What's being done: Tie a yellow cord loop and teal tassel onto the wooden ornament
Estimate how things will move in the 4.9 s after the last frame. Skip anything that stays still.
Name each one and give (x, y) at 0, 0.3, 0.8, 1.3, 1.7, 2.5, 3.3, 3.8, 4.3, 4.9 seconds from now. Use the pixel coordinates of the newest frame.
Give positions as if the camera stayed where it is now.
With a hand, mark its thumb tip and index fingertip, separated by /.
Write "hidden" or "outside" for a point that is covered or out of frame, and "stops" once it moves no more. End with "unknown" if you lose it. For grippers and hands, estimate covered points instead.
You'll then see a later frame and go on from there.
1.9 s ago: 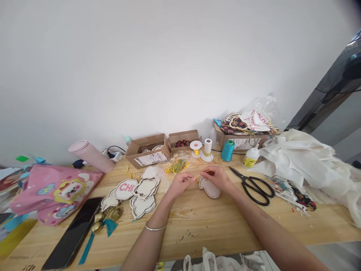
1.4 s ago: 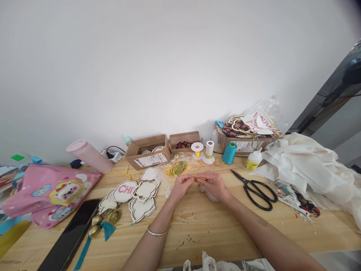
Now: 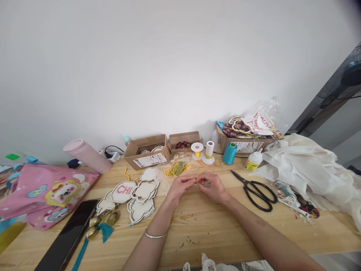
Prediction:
yellow cord: (196, 181) (197, 181) (198, 182) (198, 181) (199, 180) (201, 179) (199, 180) stops
left hand: (196, 179)/(197, 179) (197, 180)/(196, 177) (198, 181)/(197, 182) (197, 179)/(195, 179) (198, 178)/(196, 176) (199, 177)/(198, 176) (195, 177)/(193, 177) (203, 184)/(203, 180) (201, 181)/(202, 183) (199, 177)/(200, 181)
right hand: (199, 183)/(196, 182) (197, 182)/(195, 180) (199, 182)/(200, 182) (198, 180)/(199, 182) (201, 179)/(199, 178) (206, 175)/(207, 178) (206, 181)/(203, 179) (206, 181)/(202, 181) (208, 184)/(206, 187) (208, 180)/(208, 181)

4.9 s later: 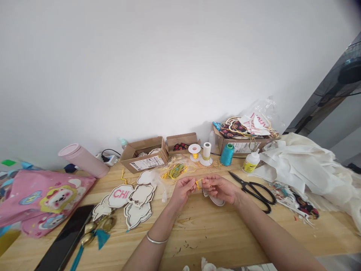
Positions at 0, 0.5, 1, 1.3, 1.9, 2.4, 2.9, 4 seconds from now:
pouch-shaped wooden ornament: (216, 199) (213, 195) (212, 197) (212, 199) (221, 188) (221, 187) (220, 186) hidden
left hand: (195, 180)/(197, 183) (196, 178)/(198, 183) (197, 179)/(198, 182) (197, 183)/(198, 186) (197, 186)/(199, 192) (194, 187)/(196, 194) (194, 189)/(187, 193) (200, 183)/(204, 182)
right hand: (205, 183)/(205, 184) (205, 178)/(203, 180) (201, 178)/(198, 185) (200, 179)/(199, 186) (200, 182)/(199, 188) (199, 182)/(199, 189) (199, 182)/(199, 188) (200, 181)/(197, 183)

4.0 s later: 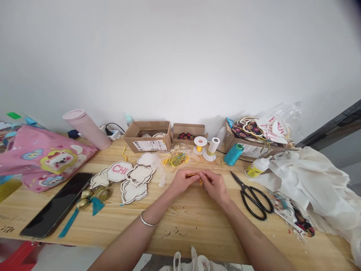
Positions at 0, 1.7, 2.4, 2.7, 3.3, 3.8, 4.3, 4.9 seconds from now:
pouch-shaped wooden ornament: hidden (206, 188) (219, 181) (219, 182) (220, 183) (220, 188) (220, 195) (212, 196)
yellow cord: (199, 178) (200, 182) (192, 175) (190, 172) (188, 173) (191, 171) (194, 176) (188, 173)
left hand: (201, 176)/(204, 176) (201, 181)/(199, 186) (197, 175)/(197, 172) (194, 175)/(193, 168) (191, 178)/(191, 169) (190, 171)/(190, 165) (194, 176)/(193, 166) (187, 172)/(186, 162)
right hand: (201, 174)/(196, 175) (201, 175)/(201, 180) (195, 181)/(195, 176) (199, 178)/(195, 174) (198, 179)/(193, 171) (204, 176)/(200, 168) (206, 184)/(205, 184) (200, 178)/(194, 189)

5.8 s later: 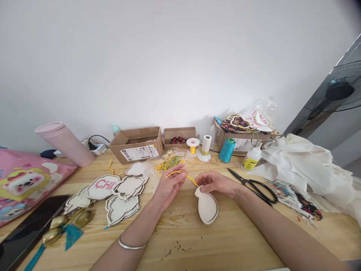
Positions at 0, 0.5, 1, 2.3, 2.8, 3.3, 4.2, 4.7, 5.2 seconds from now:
yellow cord: (188, 177) (187, 177) (191, 177) (194, 174) (194, 177) (194, 178) (194, 180) (196, 180) (197, 181)
left hand: (185, 173)/(183, 164) (191, 176)/(189, 169) (183, 171)/(187, 166) (193, 177)/(195, 179) (193, 181)/(198, 175) (197, 187)/(198, 183) (192, 180)/(193, 189) (193, 180)/(196, 188) (196, 182)/(198, 188)
right hand: (201, 191)/(196, 184) (190, 181)/(187, 178) (192, 179)/(192, 184) (193, 178)/(191, 184) (195, 175)/(198, 186) (194, 175)/(195, 182) (194, 175)/(199, 184) (197, 171)/(198, 179) (196, 174)/(198, 182)

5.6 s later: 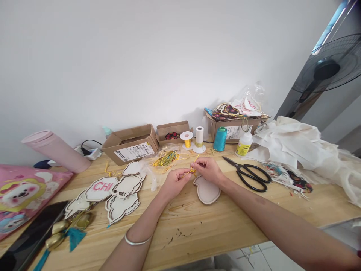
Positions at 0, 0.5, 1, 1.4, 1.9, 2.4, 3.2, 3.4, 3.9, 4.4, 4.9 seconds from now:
left hand: (192, 173)/(196, 171) (192, 175)/(195, 177) (189, 171)/(193, 171) (185, 168)/(189, 168) (186, 169)/(189, 169) (187, 171)/(190, 173) (183, 168)/(188, 167) (182, 165)/(187, 166) (186, 170)/(187, 168) stops
right hand: (191, 163)/(194, 171) (192, 162)/(195, 170) (192, 161)/(195, 170) (192, 162)/(196, 169) (192, 161)/(192, 164) (189, 170)/(188, 171) (188, 169)/(187, 169) (189, 166)/(189, 166) (189, 167)/(189, 168) (187, 171)/(186, 172) (187, 172)/(185, 172)

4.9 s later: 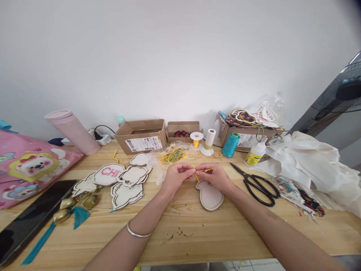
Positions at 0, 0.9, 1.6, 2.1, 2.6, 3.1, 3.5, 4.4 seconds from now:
left hand: (196, 170)/(193, 169) (198, 170)/(199, 173) (198, 171)/(200, 175) (197, 172)/(199, 176) (195, 168)/(197, 171) (192, 166)/(194, 168) (194, 167)/(198, 170) (196, 171)/(199, 174)

